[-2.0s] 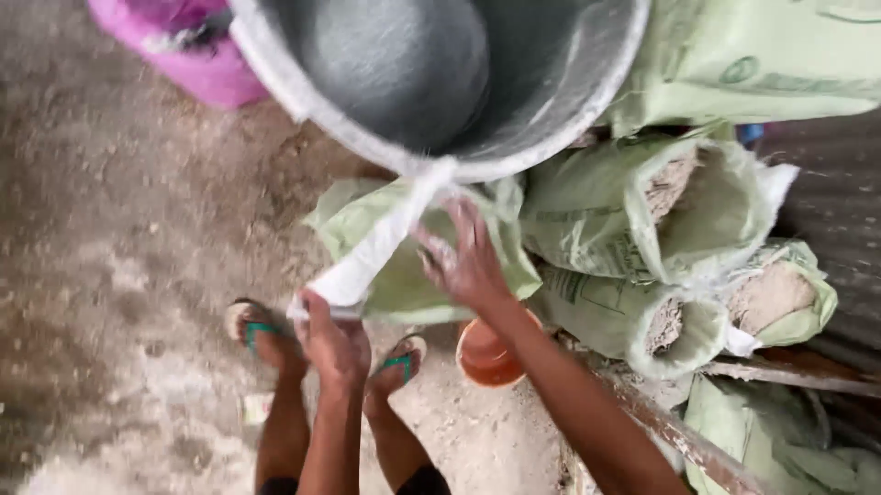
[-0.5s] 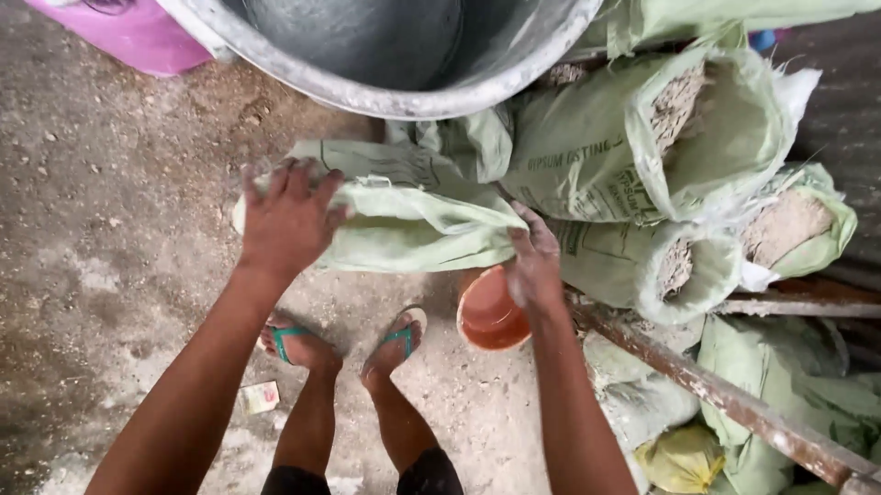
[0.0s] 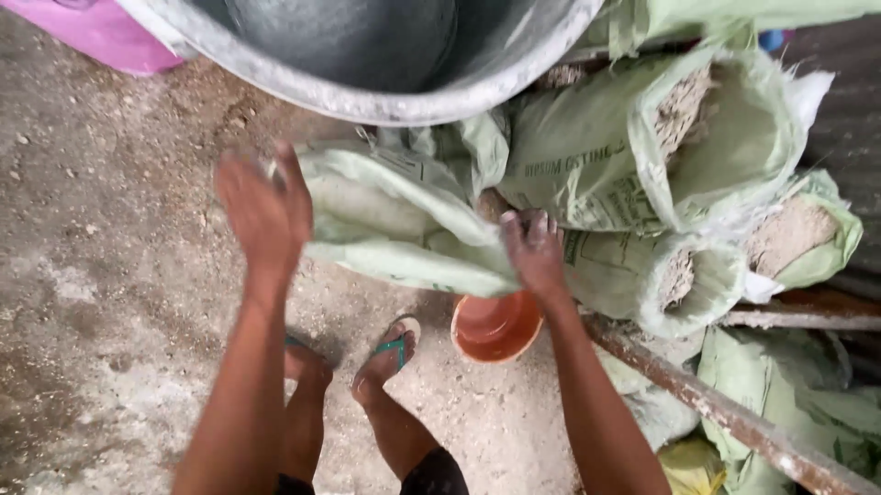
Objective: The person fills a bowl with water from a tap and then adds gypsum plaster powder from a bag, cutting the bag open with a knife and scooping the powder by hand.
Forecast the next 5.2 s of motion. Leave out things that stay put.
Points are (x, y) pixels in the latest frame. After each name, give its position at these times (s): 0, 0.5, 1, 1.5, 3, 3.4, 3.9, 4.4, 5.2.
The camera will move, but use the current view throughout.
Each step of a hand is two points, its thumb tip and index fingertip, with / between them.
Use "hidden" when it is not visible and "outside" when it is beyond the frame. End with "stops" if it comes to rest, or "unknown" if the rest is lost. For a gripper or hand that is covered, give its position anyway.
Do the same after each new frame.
open pale green gypsum bag with rolled rim: (399, 220) (375, 219) (378, 215) (381, 211) (353, 254) (364, 245) (360, 245) (365, 253) (336, 209)
left hand: (294, 145)/(267, 154) (264, 226)/(280, 255) (310, 154)/(310, 178) (301, 185)/(272, 184) (295, 236)/(300, 215) (287, 228)/(292, 215) (283, 224)/(291, 220) (309, 237)/(299, 215) unknown
right hand: (496, 211)/(518, 214) (513, 151)/(498, 160) (472, 222)/(466, 229) (394, 244)/(393, 229) (335, 243)/(357, 239) (342, 206)/(364, 197) (373, 215)/(387, 213) (340, 227)/(335, 214) (506, 316)/(498, 300)

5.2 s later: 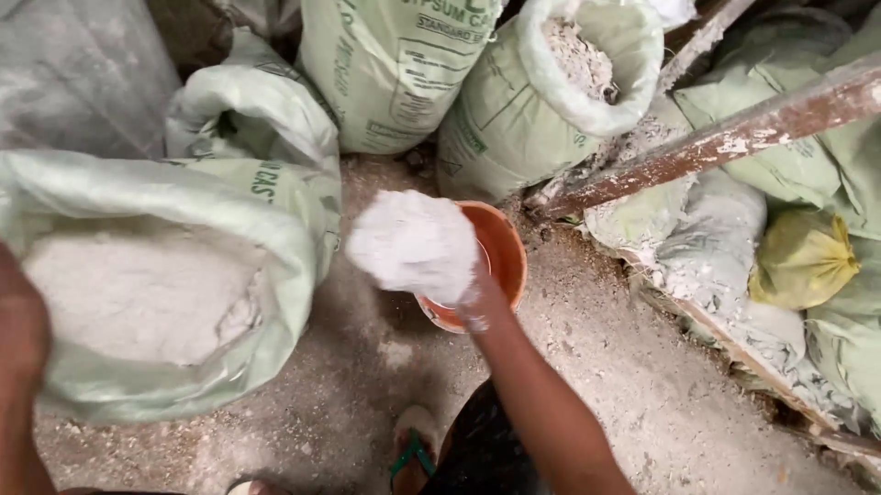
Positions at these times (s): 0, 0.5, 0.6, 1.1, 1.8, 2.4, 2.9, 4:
open pale green gypsum bag with rolled rim: (144, 282) (149, 282) (137, 281) (153, 272) (128, 281) (126, 274) (132, 274) (162, 261)
right hand: (417, 226)/(389, 216) (480, 243)/(476, 227) (478, 233)/(474, 227) (122, 262)/(164, 250) (243, 293)/(242, 285) (411, 271)/(397, 252) (487, 255)/(470, 229) (246, 281)/(224, 273)

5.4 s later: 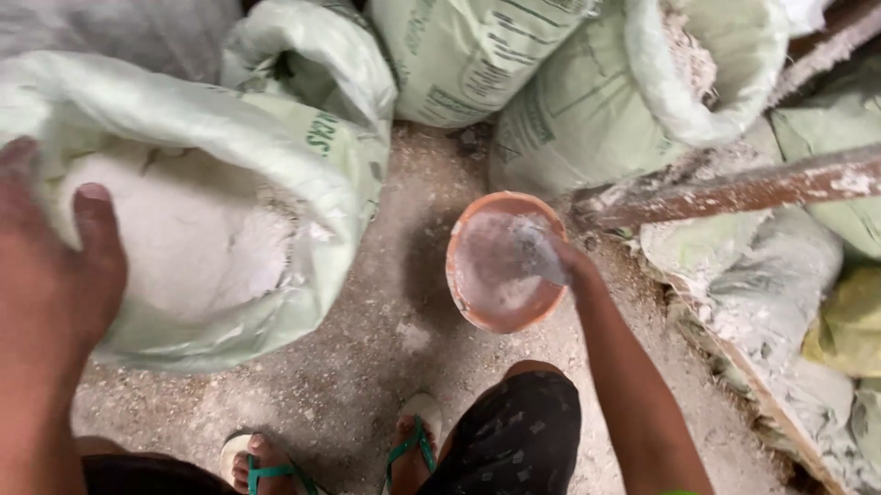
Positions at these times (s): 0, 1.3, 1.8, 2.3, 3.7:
open pale green gypsum bag with rolled rim: (186, 213) (185, 214) (157, 206) (164, 208) (182, 208)
left hand: (88, 188)/(22, 139) (4, 229)/outside (16, 186)/outside (47, 207)/outside (16, 218)/outside
right hand: (517, 232)/(503, 236) (253, 280)/(253, 273) (398, 268)/(389, 259) (516, 243)/(498, 239) (262, 237)/(275, 234)

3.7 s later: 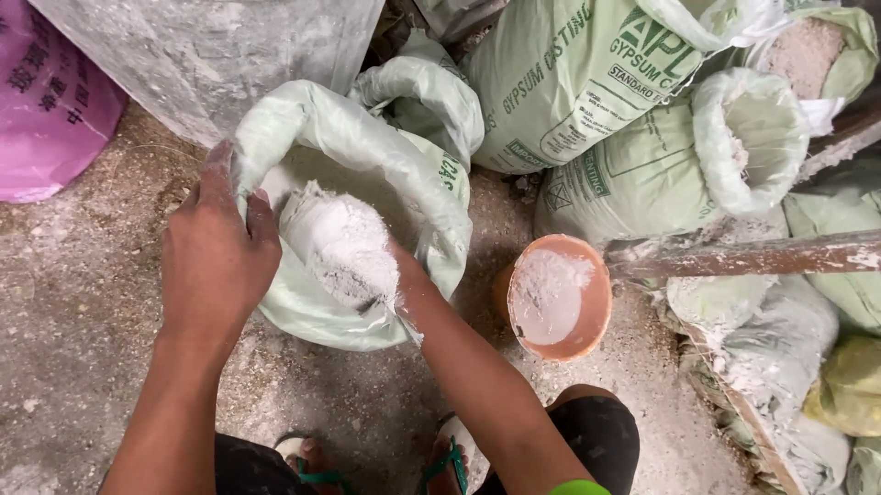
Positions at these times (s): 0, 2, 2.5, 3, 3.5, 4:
open pale green gypsum bag with rolled rim: (351, 216) (344, 222) (328, 224) (330, 244) stops
left hand: (257, 208)/(229, 156) (263, 202)/(254, 157) (260, 182)/(236, 144) (394, 224)/(380, 185) (513, 328)/(496, 311) (515, 341)/(500, 340)
right hand: (372, 248)/(376, 247) (329, 271)/(343, 255) (337, 224)/(321, 250) (577, 270)/(559, 272) (525, 305)/(524, 311) (578, 289)/(581, 296)

